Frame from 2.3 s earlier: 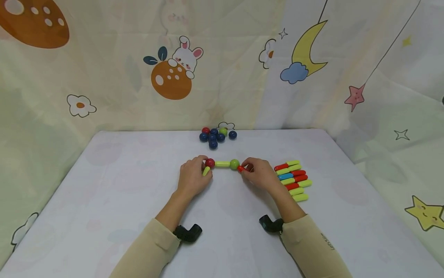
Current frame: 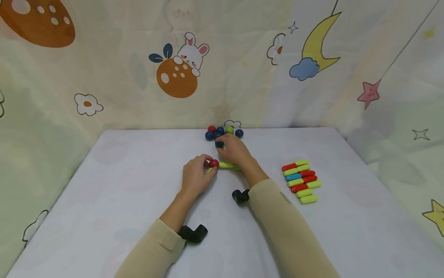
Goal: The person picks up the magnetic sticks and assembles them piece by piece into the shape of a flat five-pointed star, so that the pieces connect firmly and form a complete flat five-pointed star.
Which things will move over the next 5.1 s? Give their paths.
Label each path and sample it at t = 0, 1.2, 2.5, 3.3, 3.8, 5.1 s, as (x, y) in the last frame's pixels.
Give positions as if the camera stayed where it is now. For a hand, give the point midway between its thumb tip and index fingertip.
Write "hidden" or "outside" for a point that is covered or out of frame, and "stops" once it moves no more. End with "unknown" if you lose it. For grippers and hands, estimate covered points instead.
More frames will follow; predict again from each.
magnetic stick and ball chain: (225, 165) (227, 165) (227, 165) (228, 165) (222, 165) (236, 165)
dark blue magnetic ball: (219, 144) (231, 145) (261, 171) (262, 179) stops
left hand: (215, 164) (215, 164) (216, 164) (220, 162) (254, 173) (242, 165)
right hand: (219, 145) (229, 144) (261, 171) (260, 180) stops

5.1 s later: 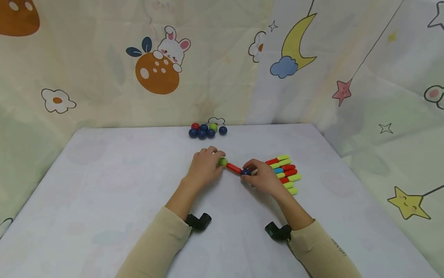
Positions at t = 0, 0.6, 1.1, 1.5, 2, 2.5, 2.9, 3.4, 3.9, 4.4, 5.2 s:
magnetic stick and ball chain: (220, 162) (211, 165) (206, 166) (198, 170) (196, 174) (197, 175) (198, 183) (198, 185) (196, 186) stops
dark blue magnetic ball: (246, 173) (241, 169) (236, 162) (227, 157) (213, 152) (213, 152) (213, 153) (212, 153) (211, 154) (210, 153) (207, 154)
red magnetic stick: (272, 161) (272, 161) (270, 162) (269, 162) (267, 162) (259, 156) (255, 153) (231, 157) (223, 157) (219, 158) (217, 161)
left hand: (226, 162) (212, 165) (206, 167) (202, 167) (198, 169) (199, 170) (200, 166) (208, 158) (208, 158) (208, 158) (205, 158)
right hand: (244, 174) (244, 168) (252, 163) (269, 159) (269, 162) (259, 158) (255, 154) (229, 158) (220, 158) (217, 157) (224, 144)

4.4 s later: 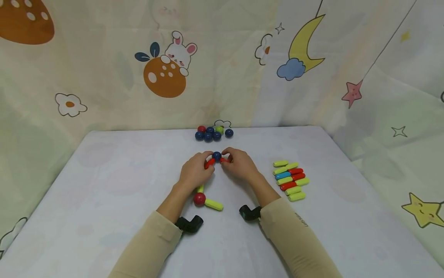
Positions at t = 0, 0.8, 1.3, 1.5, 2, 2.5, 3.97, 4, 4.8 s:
dark blue magnetic ball: (229, 133) (229, 133) (229, 133) (229, 134) (231, 138) (236, 145) (243, 166) (244, 166) (241, 169)
left hand: (214, 161) (211, 161) (209, 161) (210, 161) (210, 161) (209, 161) (209, 163) (209, 163) (225, 162)
right hand: (223, 159) (230, 147) (233, 136) (231, 135) (230, 139) (235, 144) (244, 166) (244, 166) (240, 169)

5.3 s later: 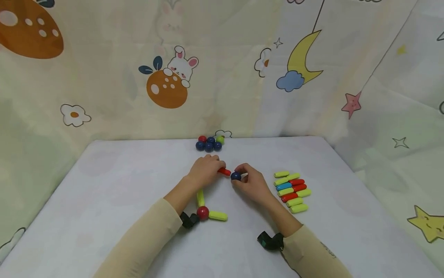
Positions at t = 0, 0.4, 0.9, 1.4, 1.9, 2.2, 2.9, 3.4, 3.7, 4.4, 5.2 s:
yellow-green magnetic stick: (282, 174) (282, 174) (282, 174) (282, 174) (282, 174) (282, 174) (279, 174) (277, 174) (274, 173) (261, 175) (239, 199)
left hand: (224, 172) (222, 174) (208, 182) (202, 184) stops
right hand: (236, 177) (235, 177) (231, 177) (232, 182) (231, 185) (234, 185) (261, 171) (279, 174) (276, 174) (260, 171) (240, 193)

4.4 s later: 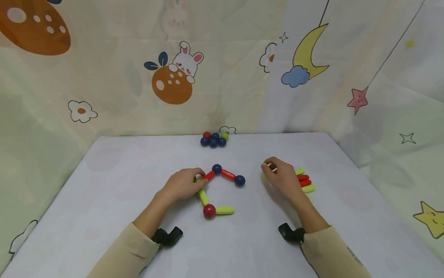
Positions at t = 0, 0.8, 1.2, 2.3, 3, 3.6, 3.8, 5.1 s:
magnetic stick and ball chain: (203, 197) (203, 197) (203, 197) (211, 200) (214, 199) stops
dark blue magnetic ball: (217, 168) (217, 168) (217, 168) (202, 169) stops
red magnetic stick: (228, 175) (228, 175) (228, 175) (215, 167) (212, 167) stops
dark blue magnetic ball: (240, 181) (240, 181) (239, 179) (227, 166) (223, 164) stops
yellow-green magnetic stick: (266, 171) (244, 195) (243, 192) (234, 171) stops
dark blue magnetic ball: (222, 142) (222, 142) (222, 142) (222, 142) (222, 142) (221, 143) (223, 144) (251, 162)
left hand: (207, 181) (207, 181) (207, 181) (204, 182) (194, 174) (202, 172) stops
right hand: (265, 167) (244, 189) (245, 185) (238, 171) (234, 155) (223, 145) (224, 145) (249, 160)

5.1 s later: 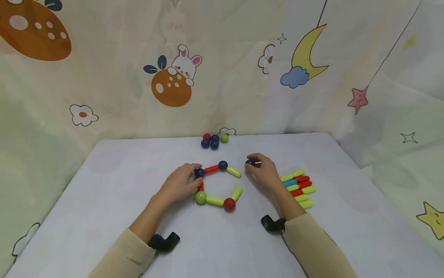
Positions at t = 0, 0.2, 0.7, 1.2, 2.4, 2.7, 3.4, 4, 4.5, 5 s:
magnetic stick and ball chain: (215, 201) (215, 201) (221, 204) (201, 199) (200, 198) (198, 196) (217, 201) (219, 201) stops
dark blue magnetic ball: (250, 163) (252, 166) (255, 170) (252, 171) (242, 181) (243, 180) (243, 182) (243, 180) (244, 179) (243, 176)
left hand: (203, 174) (205, 172) (232, 186) (237, 195) (238, 193) (238, 190) (239, 175) (238, 174) (236, 172) (222, 169)
right hand: (248, 162) (250, 164) (252, 169) (251, 170) (241, 181) (242, 181) (244, 182) (245, 180) (245, 178) (245, 176)

